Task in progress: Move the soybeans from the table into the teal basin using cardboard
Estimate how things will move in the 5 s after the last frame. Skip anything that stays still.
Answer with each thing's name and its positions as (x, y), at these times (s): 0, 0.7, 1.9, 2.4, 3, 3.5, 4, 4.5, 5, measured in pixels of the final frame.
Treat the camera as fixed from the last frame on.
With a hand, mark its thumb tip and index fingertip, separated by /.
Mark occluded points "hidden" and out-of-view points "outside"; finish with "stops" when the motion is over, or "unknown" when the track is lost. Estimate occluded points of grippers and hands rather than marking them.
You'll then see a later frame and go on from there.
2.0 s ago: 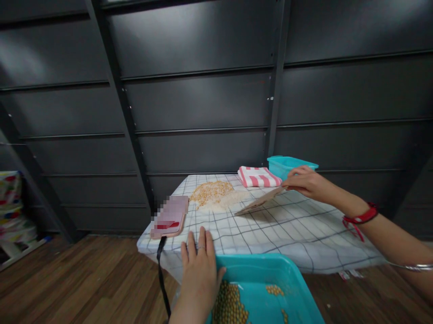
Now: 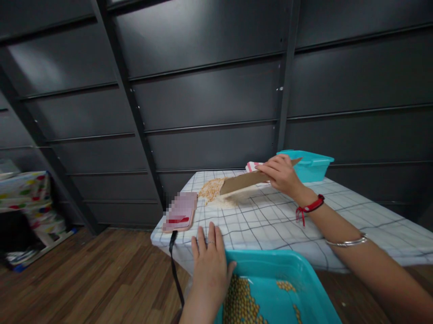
brown cardboard piece: (253, 179) (253, 186) (257, 187) (258, 189) (268, 195) (272, 197) (276, 202) (279, 206) (281, 210)
right hand: (264, 172)/(252, 170) (262, 175)/(253, 175) (268, 174)/(259, 174) (267, 175)/(259, 176) (279, 179)/(271, 180) (283, 183)/(273, 183) (288, 188)/(280, 189) (294, 193)/(287, 192) (300, 194)/(288, 195)

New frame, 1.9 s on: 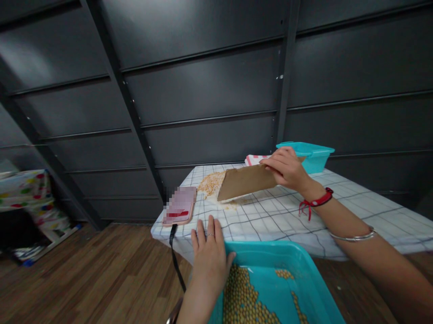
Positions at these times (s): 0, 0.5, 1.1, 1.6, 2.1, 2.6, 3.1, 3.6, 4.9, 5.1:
brown cardboard piece: (254, 179) (256, 181) (266, 187) (270, 188) (274, 194) (277, 198) (279, 201) (284, 206) (310, 224) (314, 192)
right hand: (266, 166)/(256, 166) (265, 167)/(257, 168) (277, 170)/(269, 172) (281, 174)/(271, 175) (287, 179)/(278, 180) (293, 184)/(285, 183) (299, 184)/(286, 186) (307, 193)/(294, 192) (348, 204)/(334, 199) (329, 179)/(314, 173)

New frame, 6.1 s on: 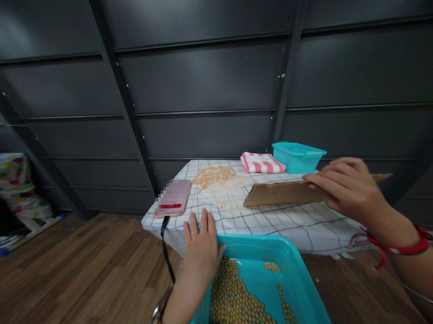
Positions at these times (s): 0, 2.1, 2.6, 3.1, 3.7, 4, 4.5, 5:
brown cardboard piece: (299, 192) (316, 220) hidden hidden (286, 192) (263, 190) (269, 197) (279, 202)
right hand: (315, 179)/(303, 180) (354, 207)/(336, 197) unknown

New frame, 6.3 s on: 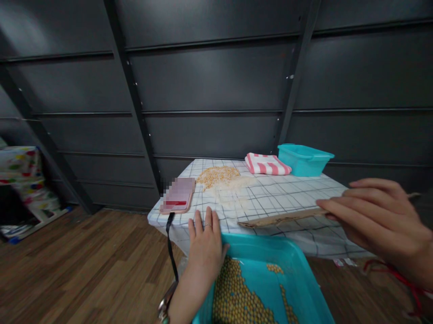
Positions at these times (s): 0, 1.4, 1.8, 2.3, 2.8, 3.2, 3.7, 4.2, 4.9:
brown cardboard piece: hidden (289, 200) (284, 182) (266, 185) (273, 167) (253, 158) (260, 171) (257, 176) (271, 182)

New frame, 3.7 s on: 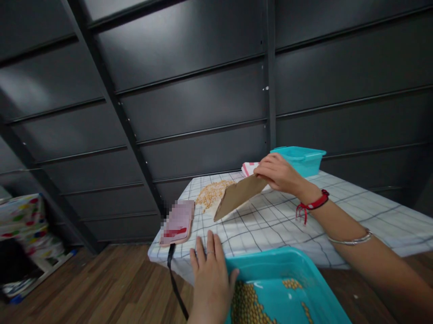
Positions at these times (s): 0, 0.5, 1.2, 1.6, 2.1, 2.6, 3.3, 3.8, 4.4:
brown cardboard piece: (246, 190) (245, 196) (258, 201) (244, 185) (240, 177) (248, 178) (245, 180) (239, 183) (238, 186)
loose yellow soybeans: (214, 191) (214, 191) (214, 191) (214, 191) (214, 191) (220, 197) (221, 198) (223, 200) (227, 205)
right hand: (257, 175)/(253, 177) (257, 183)/(251, 185) (266, 192)/(262, 195) (249, 174)/(248, 177) (241, 169)/(236, 169) (253, 165)/(246, 167) (252, 169)/(243, 172) (245, 174)/(238, 177) (245, 175)/(237, 177)

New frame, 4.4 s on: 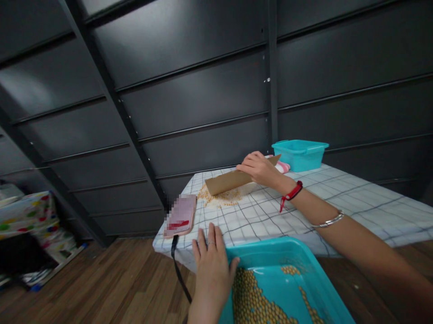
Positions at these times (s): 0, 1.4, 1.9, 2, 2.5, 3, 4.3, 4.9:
brown cardboard piece: (237, 179) (240, 189) (239, 185) (239, 189) (240, 191) (239, 188) (245, 195) (250, 195)
loose yellow soybeans: (227, 197) (230, 210) (230, 211) (231, 210) (231, 212) (229, 214) (232, 216) (232, 217)
right hand: (244, 167)/(236, 170) (247, 172)/(239, 175) (246, 171)/(241, 172) (245, 173)/(241, 174) (247, 175)/(242, 177) (246, 174)/(241, 175) (252, 178)/(245, 180) (258, 181)/(251, 183)

